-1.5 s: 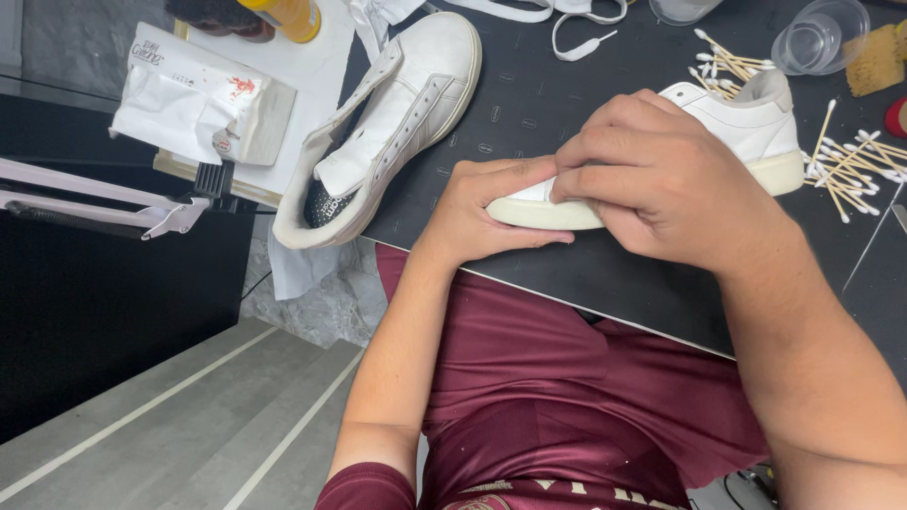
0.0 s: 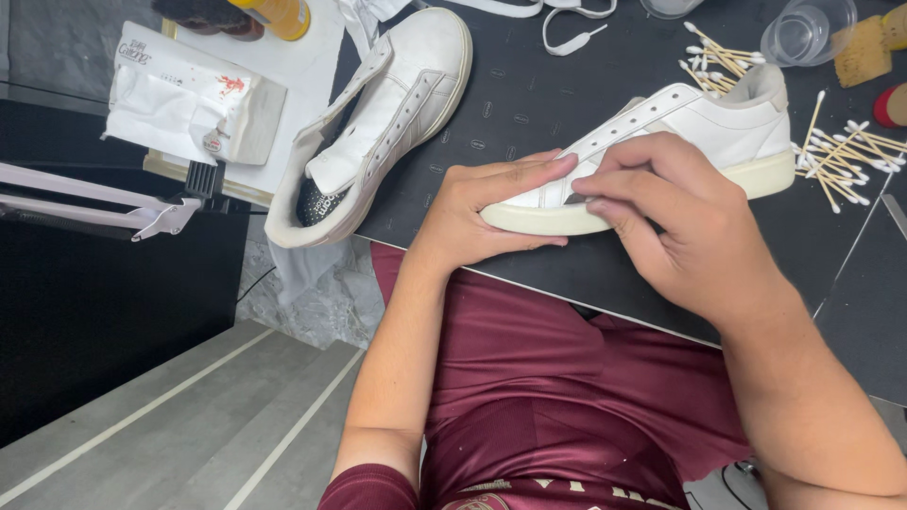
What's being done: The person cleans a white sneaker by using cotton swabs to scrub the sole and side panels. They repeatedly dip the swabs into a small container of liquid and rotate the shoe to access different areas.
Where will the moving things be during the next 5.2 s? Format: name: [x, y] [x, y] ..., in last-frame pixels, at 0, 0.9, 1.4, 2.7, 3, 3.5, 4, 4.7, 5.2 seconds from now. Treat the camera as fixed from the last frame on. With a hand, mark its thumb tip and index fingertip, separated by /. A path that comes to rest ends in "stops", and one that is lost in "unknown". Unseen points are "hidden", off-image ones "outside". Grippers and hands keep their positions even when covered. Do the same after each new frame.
small white-handled blade: [578, 198] [565, 212] [564, 212] [572, 219] [564, 219] hidden hidden hidden hidden
right hand: [597, 209]/[582, 185] [589, 220]/[575, 200] [590, 220]/[573, 202] [597, 230]/[593, 213] [587, 233]/[582, 216] [588, 235]/[578, 215] [589, 240]/[568, 215] [594, 235]/[560, 213] [668, 218]/[662, 198]

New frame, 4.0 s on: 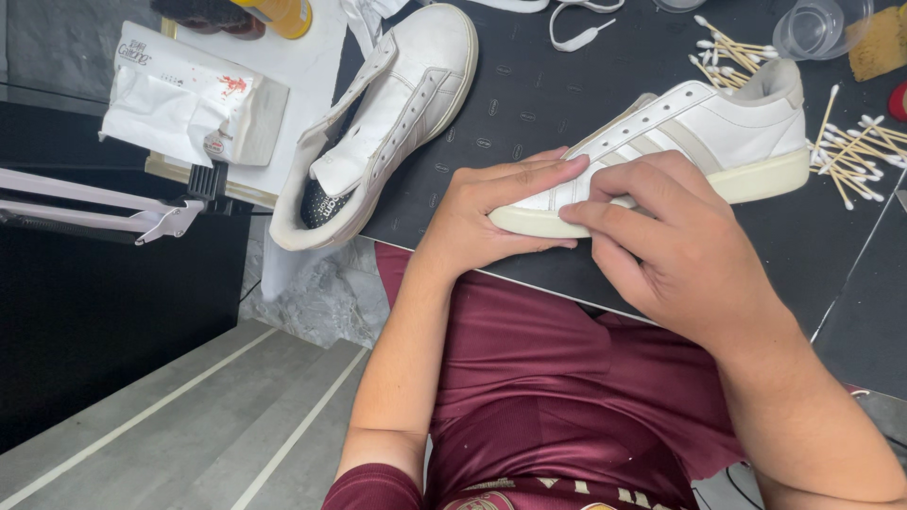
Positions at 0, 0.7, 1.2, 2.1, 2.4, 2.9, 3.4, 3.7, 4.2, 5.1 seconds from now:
white sneaker with beige stripes: [662, 150] [661, 149] [652, 157] [568, 128] [578, 138] [570, 141] [574, 135] [587, 130] [590, 126] [594, 125]
wooden cotton swab: hidden hidden hidden hidden hidden [855, 61] [847, 99] [742, 235] [664, 262] [663, 259]
left hand: [570, 248]/[580, 166] [570, 248]/[579, 164] [566, 245]/[565, 162] [572, 253]/[556, 214] [576, 261]/[560, 211] [575, 257]/[556, 214] [592, 249]/[564, 207] [606, 251]/[588, 200] [610, 255]/[602, 201] [615, 252]/[603, 200]
right hand: [593, 238]/[572, 213] [599, 233]/[563, 211] [674, 215]/[668, 194] [811, 184]/[817, 158] [843, 182]/[867, 173] [856, 67]/[864, 70] [849, 113]/[863, 122] [745, 248]/[768, 250] [664, 269]/[663, 254] [644, 256]/[659, 245]

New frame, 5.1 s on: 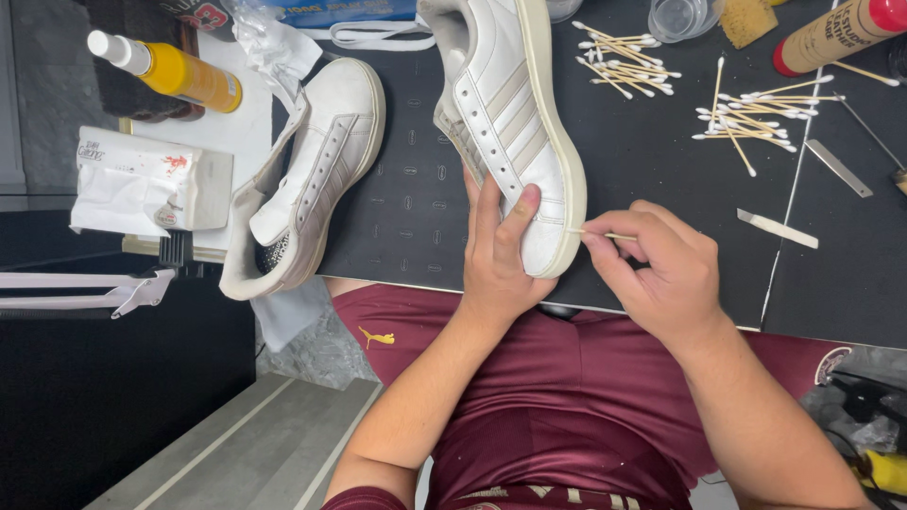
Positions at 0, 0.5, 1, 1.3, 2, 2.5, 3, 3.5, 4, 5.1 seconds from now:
wooden cotton swab: [604, 234] [601, 245] [607, 229] [602, 232] [715, 107] [720, 13] [720, 2] [626, 242] [597, 254] [607, 258]
right hand: [587, 235]/[595, 222] [585, 242]/[593, 232] [592, 229]/[605, 225] [584, 236]/[597, 232] [708, 111]/[710, 112] [722, 12]/[733, 17] outside/[733, 5] [613, 245]/[612, 231] [586, 252]/[593, 239] [602, 257]/[602, 255]

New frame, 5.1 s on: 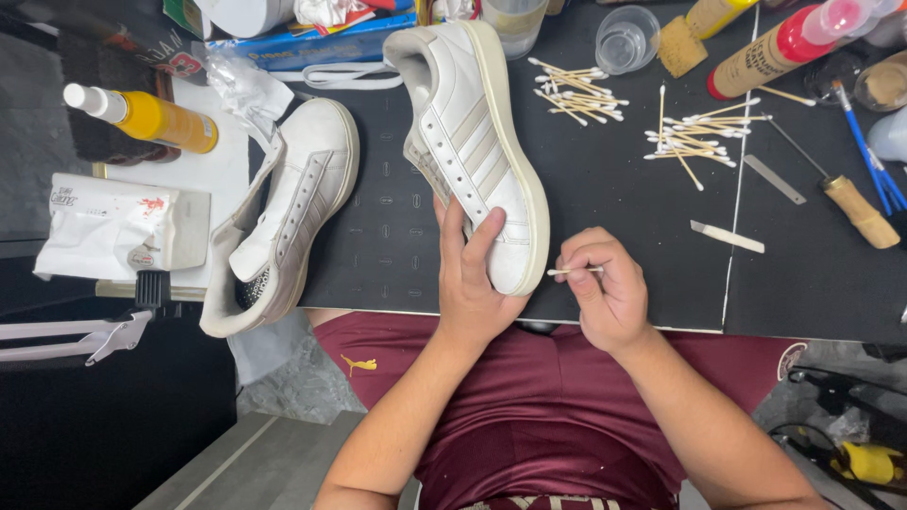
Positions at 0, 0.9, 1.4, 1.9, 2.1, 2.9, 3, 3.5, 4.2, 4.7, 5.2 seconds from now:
white sneaker with beige stripes: [476, 149] [477, 145] [482, 141] [484, 143] [486, 140] [472, 134] [473, 134] [472, 134] [521, 154] stops
wooden cotton swab: [575, 271] [582, 266] [580, 266] [586, 261] [625, 245] [668, 23] [665, 28] [667, 27] [671, 238] [655, 255] [659, 240]
left hand: [540, 258]/[495, 208] [521, 297]/[513, 289] [527, 302]/[515, 295] [521, 235]/[548, 211] [528, 219]/[543, 204] [526, 215]/[508, 187] [525, 208]/[496, 176] [527, 217]/[501, 177] [578, 239]/[589, 141] stops
right hand: [570, 269]/[571, 268] [541, 276]/[580, 273] [536, 278]/[575, 273] [540, 275]/[580, 270] [598, 259]/[607, 260] [680, 30]/[684, 32] [677, 32]/[680, 34] [675, 28]/[674, 32] [661, 239]/[665, 225] [639, 248]/[648, 236] [639, 240]/[653, 233]

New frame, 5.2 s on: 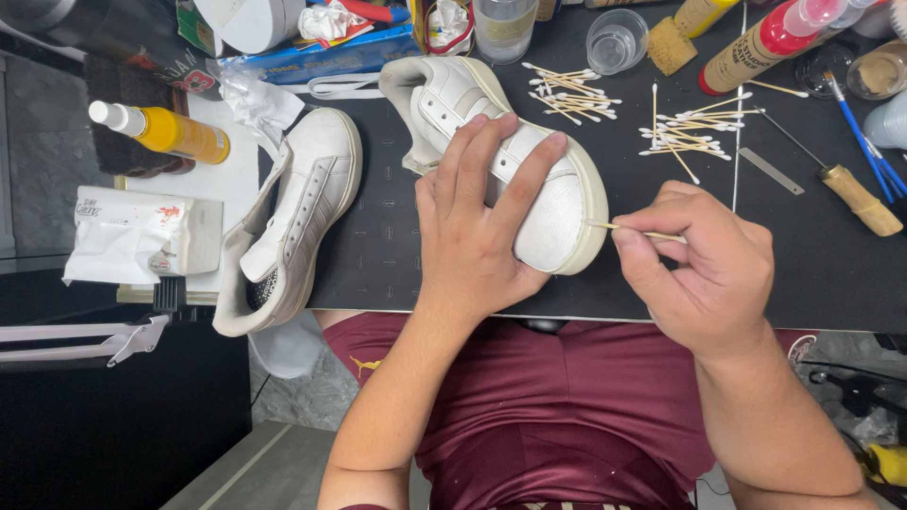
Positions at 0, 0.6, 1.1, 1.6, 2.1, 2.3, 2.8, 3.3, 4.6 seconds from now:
white sneaker with beige stripes: [503, 162] [503, 162] [505, 161] [508, 158] [471, 148] [461, 182] [521, 179] [472, 198] [455, 225]
wooden cotton swab: [635, 231] [631, 246] [636, 236] [635, 249] [710, 160] [669, 68] [633, 41] [650, 39] [598, 182]
left hand: [567, 238]/[559, 143] [570, 238]/[558, 143] [567, 238]/[562, 141] [580, 232]/[563, 134] [521, 205]/[478, 96] [501, 236]/[455, 100] [590, 248]/[537, 132] [566, 243]/[545, 159] [563, 229]/[538, 167]
right hand: [616, 232]/[628, 224] [610, 241]/[623, 233] [617, 235]/[629, 230] [614, 241]/[632, 237] [683, 147]/[684, 150] [667, 69]/[667, 72] [641, 46]/[639, 45] [646, 41]/[647, 47] [596, 181]/[585, 178]

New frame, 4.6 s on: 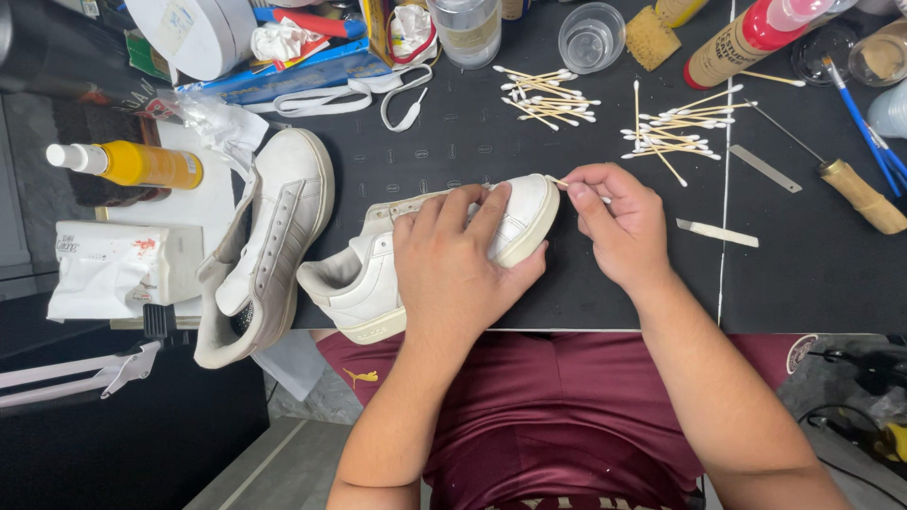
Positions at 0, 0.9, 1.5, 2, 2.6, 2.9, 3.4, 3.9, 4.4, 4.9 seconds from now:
white sneaker with beige stripes: [425, 255] [425, 258] [423, 259] [424, 261] [425, 272] [429, 259] [418, 236] [422, 244] stops
wooden cotton swab: [578, 190] [587, 195] [582, 187] [580, 189] [584, 175] [582, 190] [586, 169] [581, 175] [584, 177] [584, 194]
left hand: [538, 250]/[506, 189] [539, 253]/[507, 193] [537, 255]/[506, 195] [536, 254]/[502, 196] [537, 269]/[501, 190] [510, 283]/[503, 178] [506, 271]/[499, 171] [508, 264]/[497, 164] stops
right hand: [576, 189]/[565, 185] [576, 195]/[570, 189] [575, 192]/[567, 188] [572, 195]/[566, 189] [588, 182]/[579, 174] [574, 185]/[572, 181] [587, 178]/[582, 170] [572, 176]/[565, 168] [574, 182]/[567, 174] [571, 193]/[565, 189]

